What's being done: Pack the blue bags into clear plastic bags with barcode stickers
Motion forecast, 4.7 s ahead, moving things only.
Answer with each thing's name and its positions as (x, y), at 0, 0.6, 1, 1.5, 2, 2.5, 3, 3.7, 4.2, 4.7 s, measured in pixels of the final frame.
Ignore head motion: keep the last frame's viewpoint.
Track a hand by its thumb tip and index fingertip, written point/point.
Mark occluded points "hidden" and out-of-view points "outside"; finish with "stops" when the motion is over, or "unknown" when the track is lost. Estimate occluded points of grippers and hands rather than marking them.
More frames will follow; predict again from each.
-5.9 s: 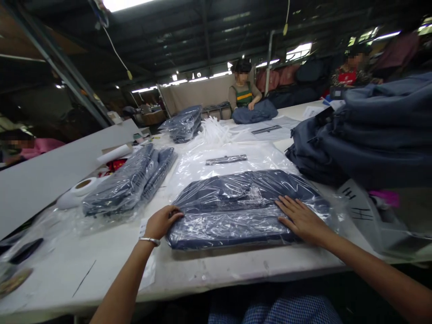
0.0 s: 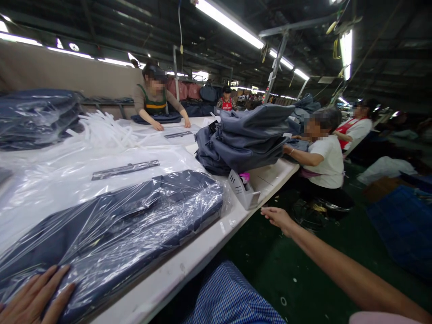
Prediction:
blue bag in clear plastic: hidden (133, 233) (133, 232) (117, 240) (133, 229) (148, 222) (150, 222) (158, 217) (146, 222) (131, 218)
piece of clear tape: (260, 211) (198, 223) (97, 255) (60, 260) (70, 236) hidden hidden hidden hidden hidden
right hand: (264, 209)/(263, 212) (200, 226)/(199, 225) (100, 260)/(110, 250) (64, 273)/(77, 257) (67, 242)/(75, 235) (76, 268)/(58, 271) (87, 268)/(88, 267) (181, 244)/(183, 245) (178, 241)/(178, 240) (173, 226)/(174, 220)

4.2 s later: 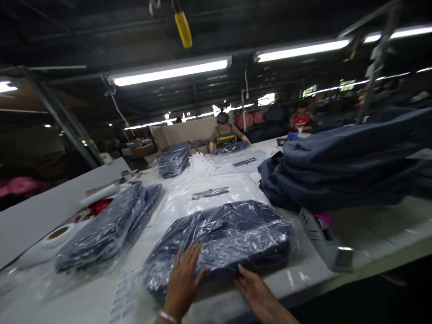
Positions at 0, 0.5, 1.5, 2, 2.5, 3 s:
blue bag in clear plastic: (219, 243) (210, 237) (222, 259) (220, 255) (227, 252) (237, 254)
right hand: (241, 270)/(241, 268) (237, 253)/(238, 248) (214, 207)/(216, 203) (217, 221)/(213, 214) (248, 274)/(244, 252) outside

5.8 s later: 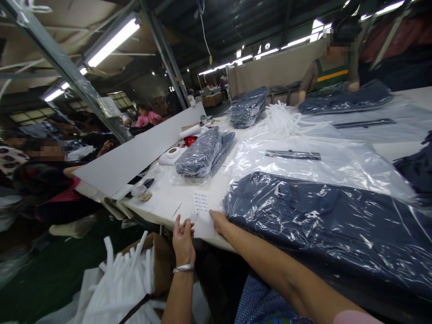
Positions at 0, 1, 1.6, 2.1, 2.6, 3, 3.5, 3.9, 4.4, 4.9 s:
small barcode sticker: hidden hidden hidden (199, 209) (269, 223) (308, 223) (312, 203) (305, 207) stops
left hand: (189, 221)/(179, 216) (199, 212)/(191, 207) (200, 210)/(192, 205) (200, 209)/(190, 202) (263, 236)/(264, 220) (304, 221)/(290, 200) (310, 201)/(300, 184) (304, 205)/(300, 186) (300, 206)/(299, 187) (301, 207)/(301, 188)

